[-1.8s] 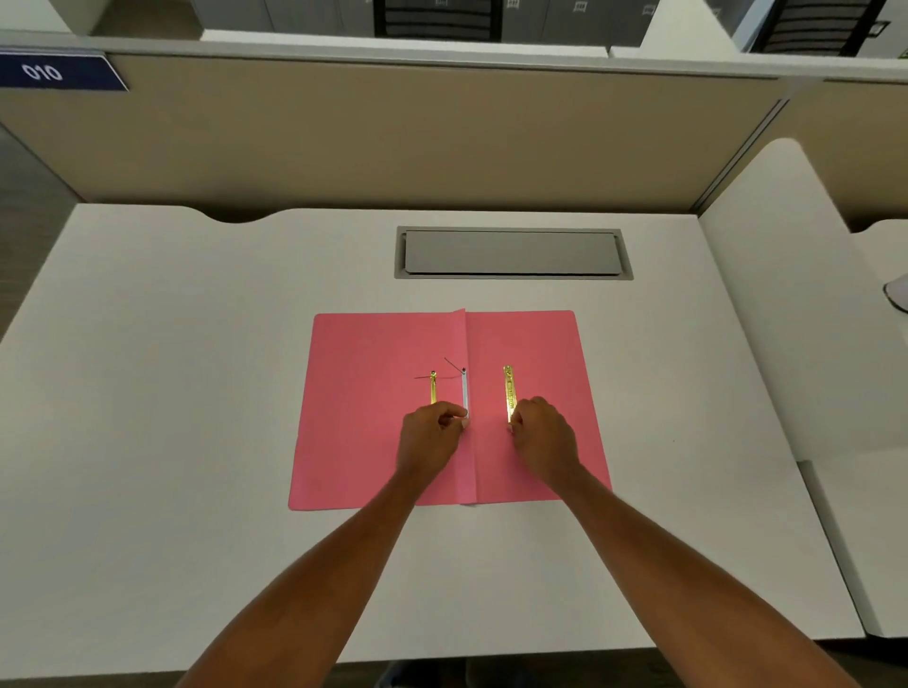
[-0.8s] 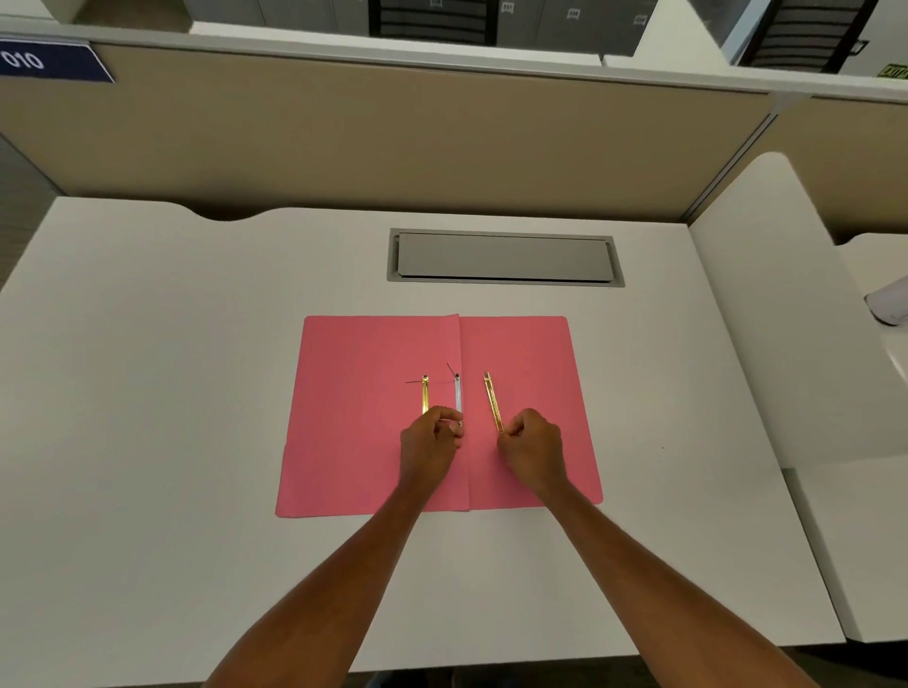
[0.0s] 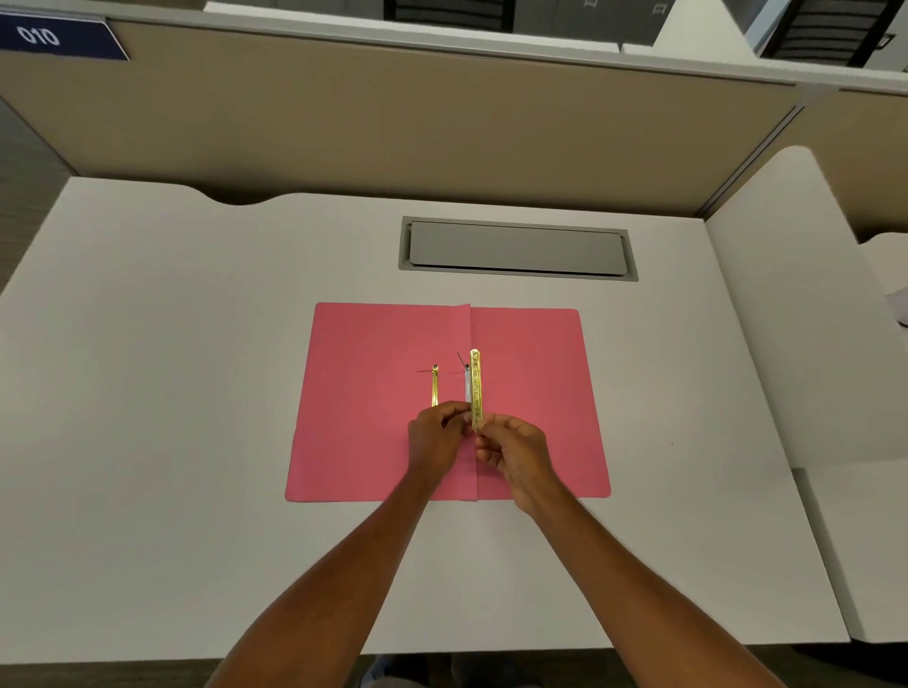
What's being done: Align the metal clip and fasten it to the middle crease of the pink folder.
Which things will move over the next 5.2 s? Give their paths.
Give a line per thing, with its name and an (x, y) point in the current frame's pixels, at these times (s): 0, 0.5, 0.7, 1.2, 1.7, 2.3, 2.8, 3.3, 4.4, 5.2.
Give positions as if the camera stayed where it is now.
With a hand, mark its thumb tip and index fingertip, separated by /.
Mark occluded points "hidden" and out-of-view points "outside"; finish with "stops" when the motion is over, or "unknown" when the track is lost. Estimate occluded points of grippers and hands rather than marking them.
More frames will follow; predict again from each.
left hand: (462, 417)/(473, 412) (463, 417)/(471, 411) (450, 412)/(461, 403) (452, 369)/(468, 359) (459, 376)/(474, 371) (467, 373)/(480, 370) (469, 374)/(482, 371) (472, 373)/(479, 363) (468, 383)/(472, 368) (473, 396)/(436, 339)

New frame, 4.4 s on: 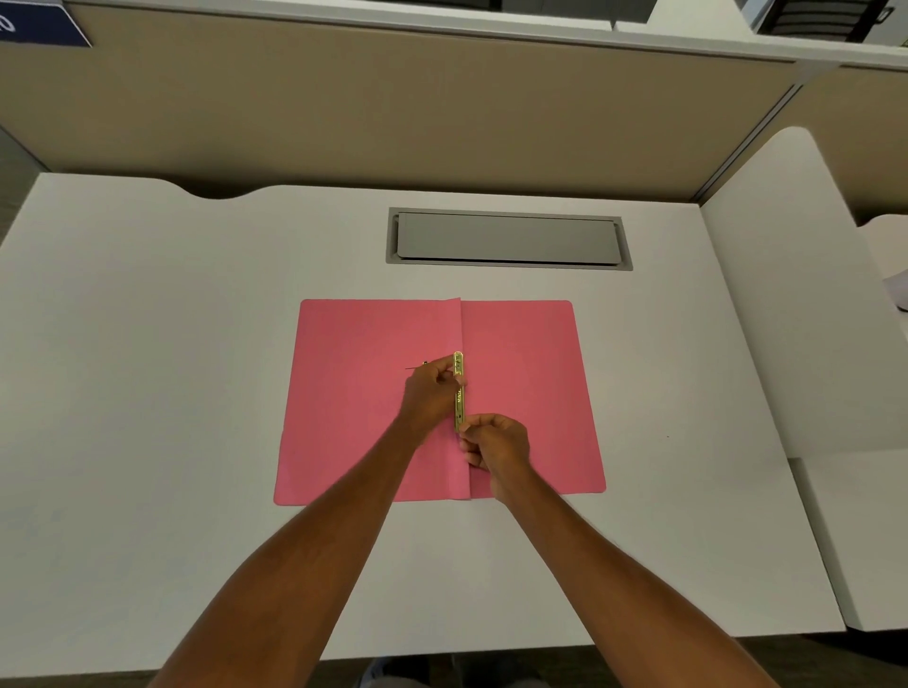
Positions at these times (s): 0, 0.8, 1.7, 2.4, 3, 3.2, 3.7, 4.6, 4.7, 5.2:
left hand: (459, 381)/(464, 364) (465, 393)/(426, 335) (466, 392)/(428, 336) (465, 395)/(427, 337) (465, 393)/(427, 337) (466, 392)/(427, 337) (467, 393)/(428, 337) (466, 411)/(428, 336) stops

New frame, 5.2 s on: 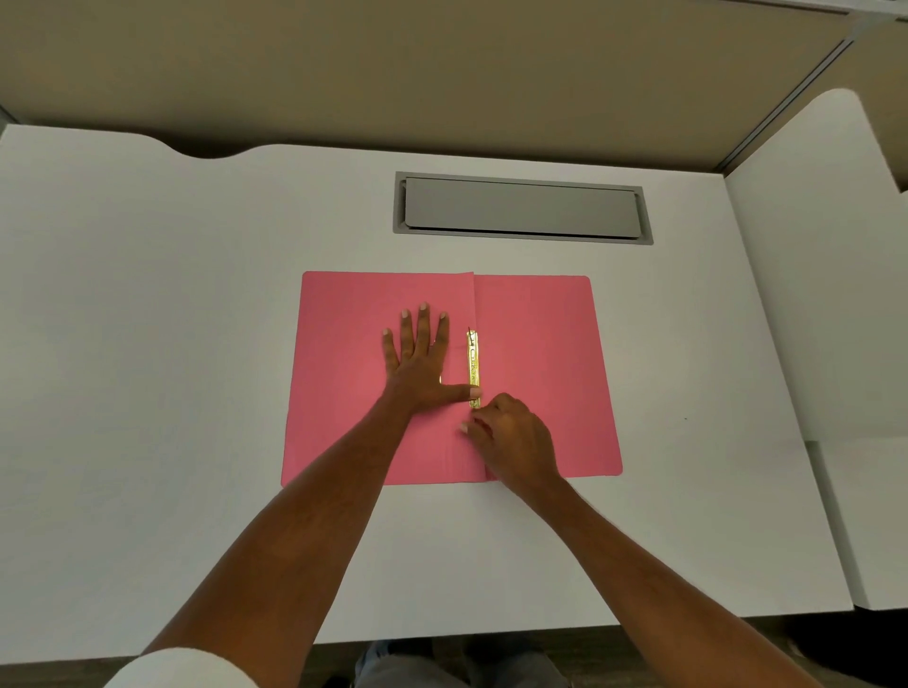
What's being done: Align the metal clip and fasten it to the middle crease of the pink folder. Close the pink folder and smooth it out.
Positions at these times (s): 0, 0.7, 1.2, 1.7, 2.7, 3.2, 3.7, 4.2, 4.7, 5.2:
pink folder: (451, 376) (451, 376) (451, 376) (451, 376) (451, 376) (451, 376) (451, 376) (458, 379) (502, 378) (537, 364)
left hand: (480, 390)/(441, 312) (480, 392)/(455, 325) (478, 392)/(467, 337) (478, 391)/(469, 337) (372, 424)/(351, 386) (316, 424)/(284, 406) (288, 408)/(284, 408) (251, 365)/(289, 398) (387, 375)/(430, 375) (550, 445)/(526, 387)
right hand: (469, 418)/(478, 417) (480, 327)/(479, 328) (478, 329)/(483, 327) (473, 327)/(478, 311) (449, 451)/(483, 384) (447, 451)/(483, 383) (447, 451)/(483, 384) (449, 451)/(483, 384) (475, 406)/(482, 373) (611, 366)/(563, 363)

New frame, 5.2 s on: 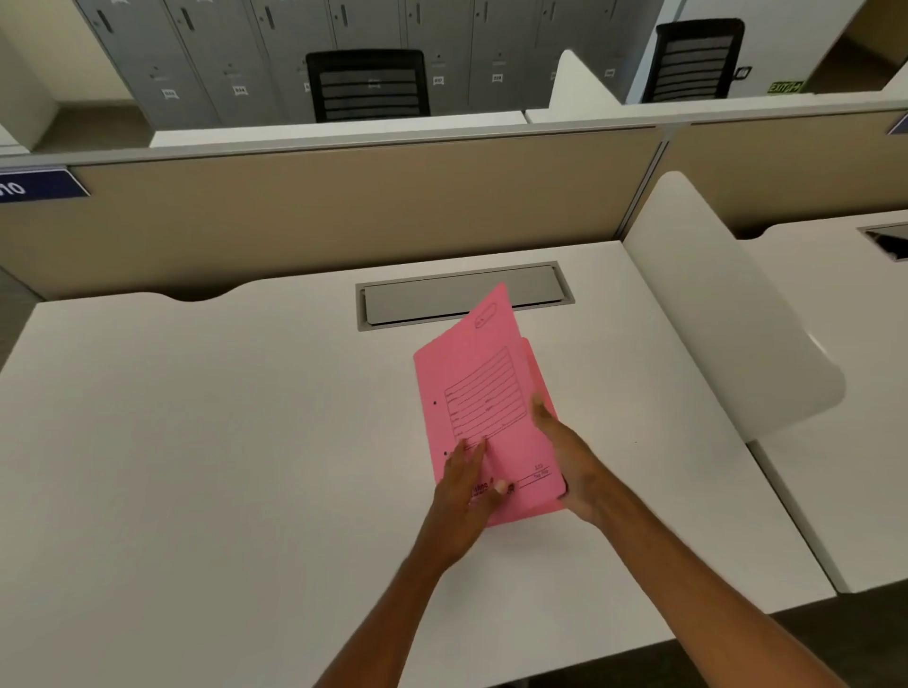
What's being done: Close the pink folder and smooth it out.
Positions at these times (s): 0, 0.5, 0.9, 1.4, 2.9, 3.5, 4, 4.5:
pink folder: (487, 414) (496, 425) (496, 425) (500, 425) (309, 336) (305, 330) stops
left hand: (505, 479)/(480, 435) (501, 513)/(486, 457) (478, 491)/(469, 466) (446, 465)/(428, 455) (257, 393)/(247, 372) (257, 375)/(245, 363) (259, 372)/(236, 364) (268, 375)/(239, 345)
right hand: (529, 398)/(497, 405) (527, 470)/(544, 431) (510, 501)/(531, 441) (510, 499)/(534, 440) (388, 394)/(383, 390) (372, 376)/(367, 376) (359, 368)/(368, 359) (380, 359)/(390, 348)

